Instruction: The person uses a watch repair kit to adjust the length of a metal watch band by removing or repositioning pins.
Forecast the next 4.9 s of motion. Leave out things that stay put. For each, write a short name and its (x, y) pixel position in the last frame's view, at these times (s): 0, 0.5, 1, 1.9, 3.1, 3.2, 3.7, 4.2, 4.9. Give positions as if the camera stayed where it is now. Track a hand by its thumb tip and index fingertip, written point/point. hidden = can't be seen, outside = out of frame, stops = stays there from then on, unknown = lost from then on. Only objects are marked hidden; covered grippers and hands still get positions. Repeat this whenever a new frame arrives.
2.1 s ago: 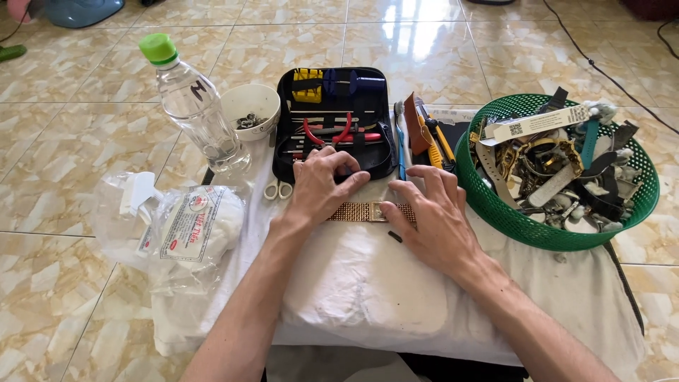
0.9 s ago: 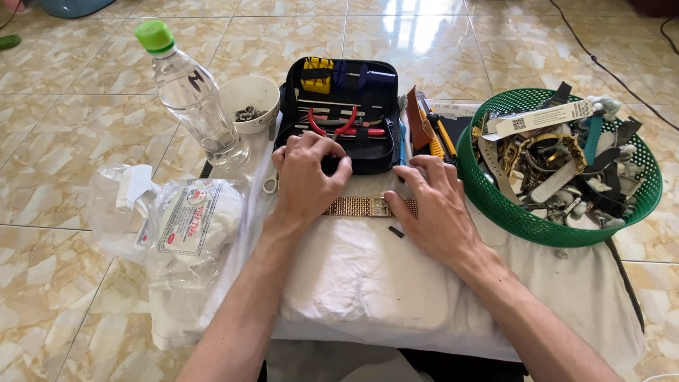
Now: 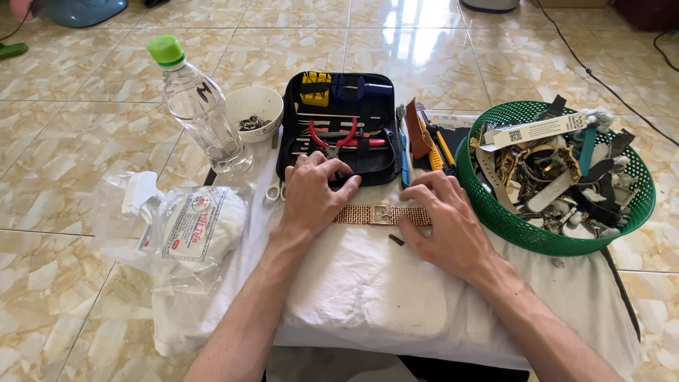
gold metal-band watch: (381, 214) (379, 213) (380, 214) (357, 208) (354, 209) (353, 209) (356, 213) (345, 179) (318, 179)
left hand: (356, 180)/(351, 176) (346, 181)/(346, 178) (360, 228)/(352, 209) (386, 236)/(387, 206) (287, 158)/(290, 151) (323, 179)/(327, 170) (336, 223)/(330, 214) (330, 161)/(334, 163) (303, 145)/(303, 154)
right hand: (401, 221)/(401, 201) (406, 226)/(403, 205) (418, 230)/(417, 208) (399, 209)/(396, 204) (393, 221)/(396, 201) (397, 220)/(400, 203) (401, 221)/(406, 208) (360, 250)/(354, 213) (330, 364)/(302, 356)

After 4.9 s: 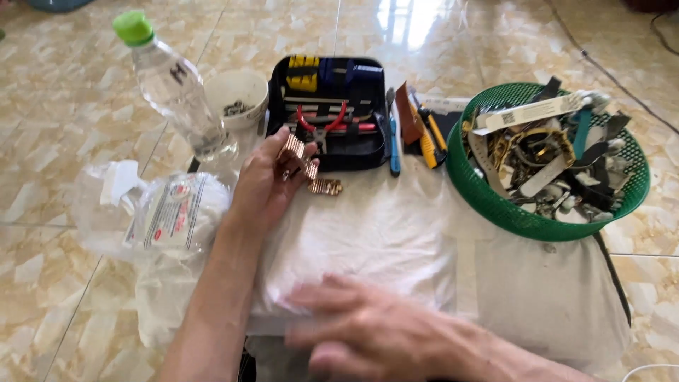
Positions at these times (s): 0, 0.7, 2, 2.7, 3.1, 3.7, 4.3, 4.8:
gold metal-band watch: (304, 167) (305, 167) (313, 177) (312, 176) (312, 175) (323, 161) (334, 162) (349, 186)
left hand: (288, 131)/(288, 141) (286, 133)/(285, 143) (307, 150)/(305, 153) (306, 151)/(303, 153) (307, 148)/(304, 153) (302, 139)/(307, 137) (305, 146)/(303, 138) (325, 188)/(327, 179)
right hand: (314, 359)/(287, 349) (335, 245)/(326, 207) (393, 244)/(394, 195) (332, 380)/(307, 346) (323, 263)/(314, 212) (338, 190)/(339, 162) (377, 189)/(378, 162) (396, 201)/(397, 172)

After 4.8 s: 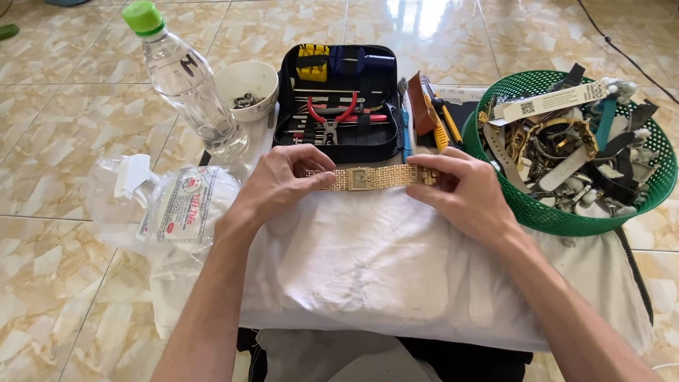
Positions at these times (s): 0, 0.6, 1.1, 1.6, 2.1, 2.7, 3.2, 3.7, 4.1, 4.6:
yellow watch band holder block: (312, 63) (312, 63) (312, 63) (312, 63) (312, 63) (317, 60) (322, 52) (321, 59) (321, 61) (323, 66)
black watch repair kit case: (336, 103) (336, 103) (336, 103) (336, 103) (334, 100) (341, 102) (346, 100) (350, 103) (351, 101) (351, 113)
left hand: (335, 180)/(338, 171) (349, 201)/(348, 184) (336, 202)/(333, 192) (329, 129)/(330, 120) (334, 106)/(319, 83) (332, 76)/(301, 66) (325, 78)/(309, 51) (333, 78)/(303, 38) (333, 79)/(300, 41) (340, 85)/(300, 59)
right hand: (407, 193)/(409, 164) (415, 196)/(411, 177) (410, 200)/(408, 177) (410, 201)/(412, 184) (368, 124)/(372, 120) (360, 144)/(367, 145) (362, 146)/(369, 145) (361, 144)/(370, 142) (362, 142)/(369, 140) (357, 149)/(377, 151)

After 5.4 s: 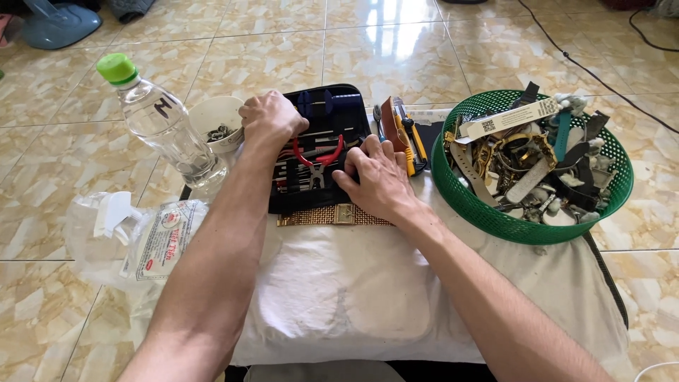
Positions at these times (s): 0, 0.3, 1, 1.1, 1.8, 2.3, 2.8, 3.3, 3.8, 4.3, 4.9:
gold metal-band watch: (344, 213) (344, 213) (344, 213) (344, 213) (344, 213) (344, 213) (365, 212) (362, 209) (346, 207) stops
yellow watch band holder block: (294, 107) (292, 111) (292, 119) (293, 119) (297, 127) (321, 154) (343, 208) (349, 229) (359, 226) (376, 236) (376, 236)
black watch repair kit case: (318, 147) (319, 148) (314, 145) (314, 144) (314, 146) (305, 141) (309, 148) stops
left hand: (302, 127)/(274, 114) (306, 122)/(281, 118) (303, 122)/(274, 112) (305, 120)/(277, 114) (311, 124)/(274, 116) (348, 168)/(332, 133) (364, 224)/(356, 182) (375, 260)/(362, 202) (361, 230)/(352, 187) (335, 230)/(334, 212) (350, 228)/(351, 199)
right hand: (336, 177)/(353, 177) (336, 177)/(353, 178) (338, 179)/(354, 178) (337, 179)/(353, 178) (337, 178)/(352, 178) (354, 158)/(352, 143) (382, 215)/(383, 203) (380, 217)/(384, 197) (375, 251)/(372, 204) (398, 214)/(389, 195) (393, 220)/(391, 200)

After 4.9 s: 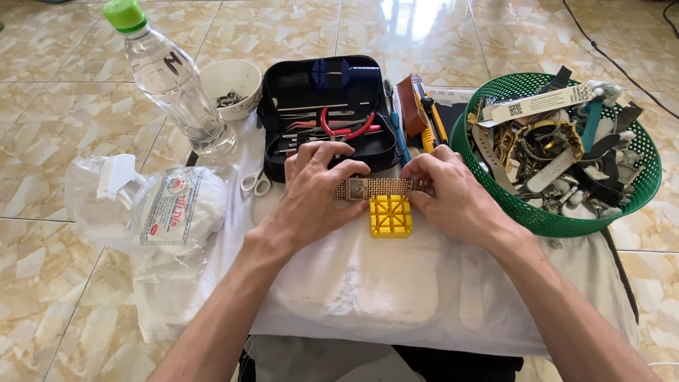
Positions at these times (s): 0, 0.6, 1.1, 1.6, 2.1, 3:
gold metal-band watch: (359, 188) (355, 197) (359, 200) (355, 179) (353, 171) (350, 173)
yellow watch band holder block: (390, 215) (390, 215) (392, 213) (385, 188) stops
left hand: (363, 206)/(366, 176) (352, 211)/(350, 197) (384, 238)/(375, 194) (377, 207)/(364, 158) (344, 180)/(344, 174) (345, 181)/(345, 171)
right hand: (408, 201)/(407, 180) (406, 200)/(404, 187) (395, 243)/(395, 170) (388, 215)/(387, 159) (407, 174)/(403, 160) (406, 175)/(402, 163)

